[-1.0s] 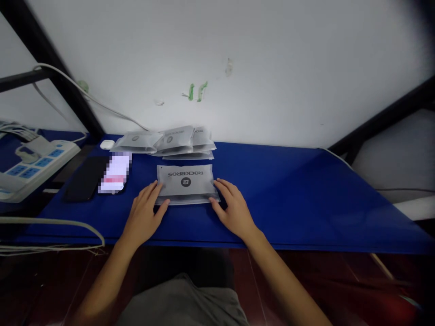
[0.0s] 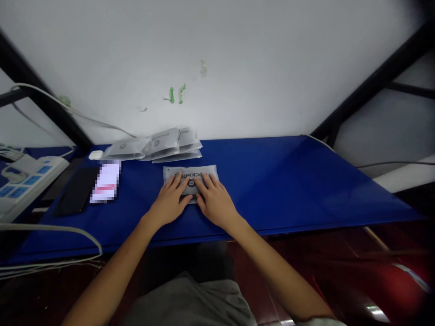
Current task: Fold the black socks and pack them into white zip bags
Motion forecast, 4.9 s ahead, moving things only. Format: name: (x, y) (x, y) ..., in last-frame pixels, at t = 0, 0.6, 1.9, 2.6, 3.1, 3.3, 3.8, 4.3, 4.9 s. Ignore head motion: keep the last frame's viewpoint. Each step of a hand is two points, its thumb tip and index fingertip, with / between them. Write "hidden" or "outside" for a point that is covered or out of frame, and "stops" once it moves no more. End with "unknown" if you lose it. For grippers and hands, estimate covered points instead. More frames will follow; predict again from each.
white ROCKBROS zip bag: (191, 183) (228, 167) (227, 149) stops
white ROCKBROS zip bag: (124, 149) (124, 149) (124, 149) (124, 149) (124, 149) (124, 149) (124, 149) (124, 149) (129, 157)
left hand: (190, 195)/(189, 177) (231, 179)/(226, 163) (224, 157)/(222, 146) (215, 166)/(214, 156) (186, 173)/(187, 172) (170, 177)/(171, 175) (144, 184)/(146, 181) (145, 185)/(147, 181) (128, 186)/(117, 175)
right hand: (198, 194)/(194, 178) (236, 177)/(232, 163) (229, 156)/(230, 145) (230, 156)/(227, 149) (197, 167)/(193, 163) (186, 163)/(182, 161) (150, 161)/(148, 160) (143, 157)/(142, 158) (141, 162)/(142, 166)

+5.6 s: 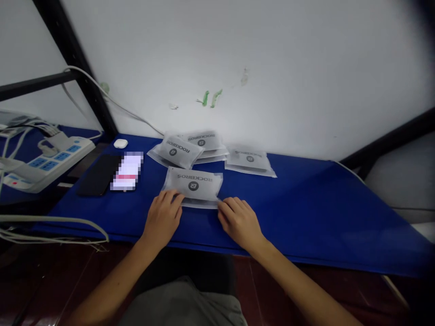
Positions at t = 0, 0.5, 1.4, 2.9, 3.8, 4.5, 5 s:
white ROCKBROS zip bag: (193, 187) (192, 174) (193, 184) (193, 185) (198, 187) (201, 186) (203, 185)
left hand: (177, 203)/(184, 197) (178, 188)/(182, 186) (213, 204)/(213, 204) (206, 205)/(205, 203) (186, 204)/(187, 205) (170, 204)/(171, 199) (171, 204)/(172, 198)
right hand: (220, 207)/(217, 209) (216, 194)/(214, 196) (226, 204)/(221, 204) (226, 207)/(219, 206) (236, 208)/(223, 205) (234, 207)/(226, 205) (233, 205)/(228, 205)

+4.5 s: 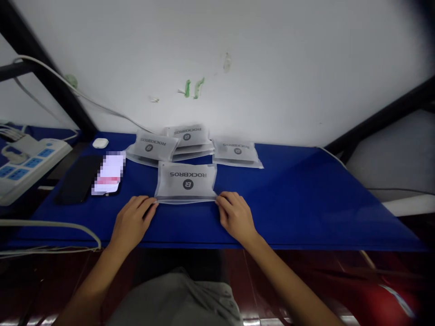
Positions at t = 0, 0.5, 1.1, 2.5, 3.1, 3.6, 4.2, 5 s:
white ROCKBROS zip bag: (187, 184) (188, 182) (188, 183) (187, 185) (190, 187) (190, 187) (188, 200) (179, 211)
left hand: (156, 205)/(157, 199) (157, 204)/(158, 199) (156, 204)/(158, 199) (179, 177)/(174, 168) (180, 178)/(174, 172) (178, 175)/(177, 174) (174, 171)/(175, 179) (166, 170)/(168, 174)
right hand: (220, 202)/(213, 201) (220, 200)/(215, 200) (219, 200)/(214, 199) (206, 199)/(202, 198) (208, 196)/(206, 195) (207, 185)/(205, 184) (203, 195)/(200, 183) (196, 193)/(190, 191)

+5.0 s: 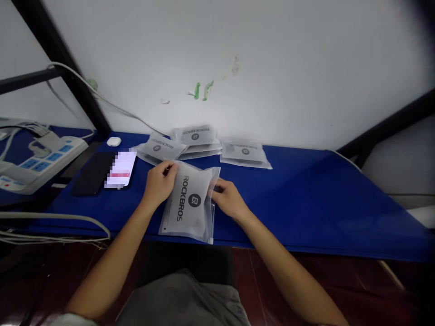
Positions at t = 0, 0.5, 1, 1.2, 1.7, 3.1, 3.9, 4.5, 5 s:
white ROCKBROS zip bag: (190, 202) (141, 178) (132, 185) stops
black sock: hidden (209, 185) (211, 185) (209, 185) (203, 180) (217, 197) (202, 193) (208, 194) (207, 200)
left hand: (176, 165)/(178, 170) (119, 144)/(124, 148) (189, 183)/(188, 170) (203, 198)/(199, 179) (200, 194)/(199, 183) (177, 163)/(176, 158) (161, 177)/(156, 166) (178, 195)/(182, 195) (180, 174)/(181, 165)
right hand: (205, 190)/(199, 187) (229, 183)/(226, 182) (233, 183)/(230, 179) (229, 183)/(225, 181) (221, 189)/(220, 189) (228, 175)/(226, 173) (239, 196)/(234, 188) (246, 206)/(238, 202) (244, 175)/(242, 169)

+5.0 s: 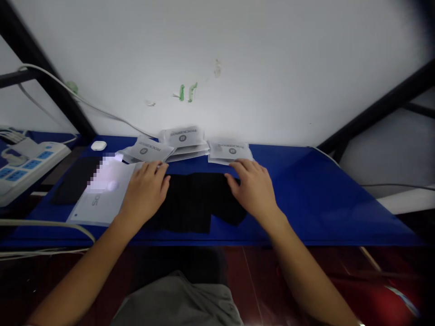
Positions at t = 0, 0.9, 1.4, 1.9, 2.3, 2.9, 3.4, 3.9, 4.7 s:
black sock: (194, 200) (188, 217) (189, 208) (188, 207) (187, 207) (187, 209) (185, 209) (186, 194) (190, 193)
left hand: (166, 176)/(167, 166) (159, 184)/(163, 186) (173, 219)/(170, 195) (173, 221)/(170, 195) (172, 219)/(169, 195) (164, 235)/(165, 214) (143, 244)/(155, 235) (149, 212)/(150, 203) (162, 218)/(163, 201)
right hand: (229, 174)/(228, 169) (228, 190)/(223, 193) (217, 206)/(217, 187) (216, 214)/(217, 194) (217, 213)/(218, 194) (213, 236)/(214, 208) (213, 238)/(206, 233) (212, 205)/(210, 203) (217, 222)/(207, 203)

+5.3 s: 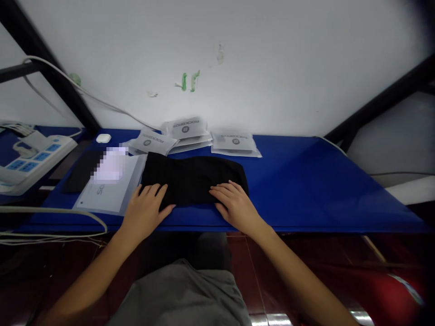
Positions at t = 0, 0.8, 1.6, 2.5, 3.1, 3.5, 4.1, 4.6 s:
left hand: (172, 201)/(169, 186) (152, 210)/(164, 201) (156, 176)/(156, 171) (175, 207)/(173, 186) (173, 204)/(172, 184) (170, 206)/(170, 186) (187, 226)/(185, 194) (182, 230)/(189, 201)
right hand: (217, 200)/(206, 193) (226, 205)/(214, 201) (220, 170)/(215, 165) (215, 187)/(212, 174) (215, 180)/(212, 168) (213, 174)/(210, 163) (218, 162)/(216, 155) (221, 168)/(219, 155)

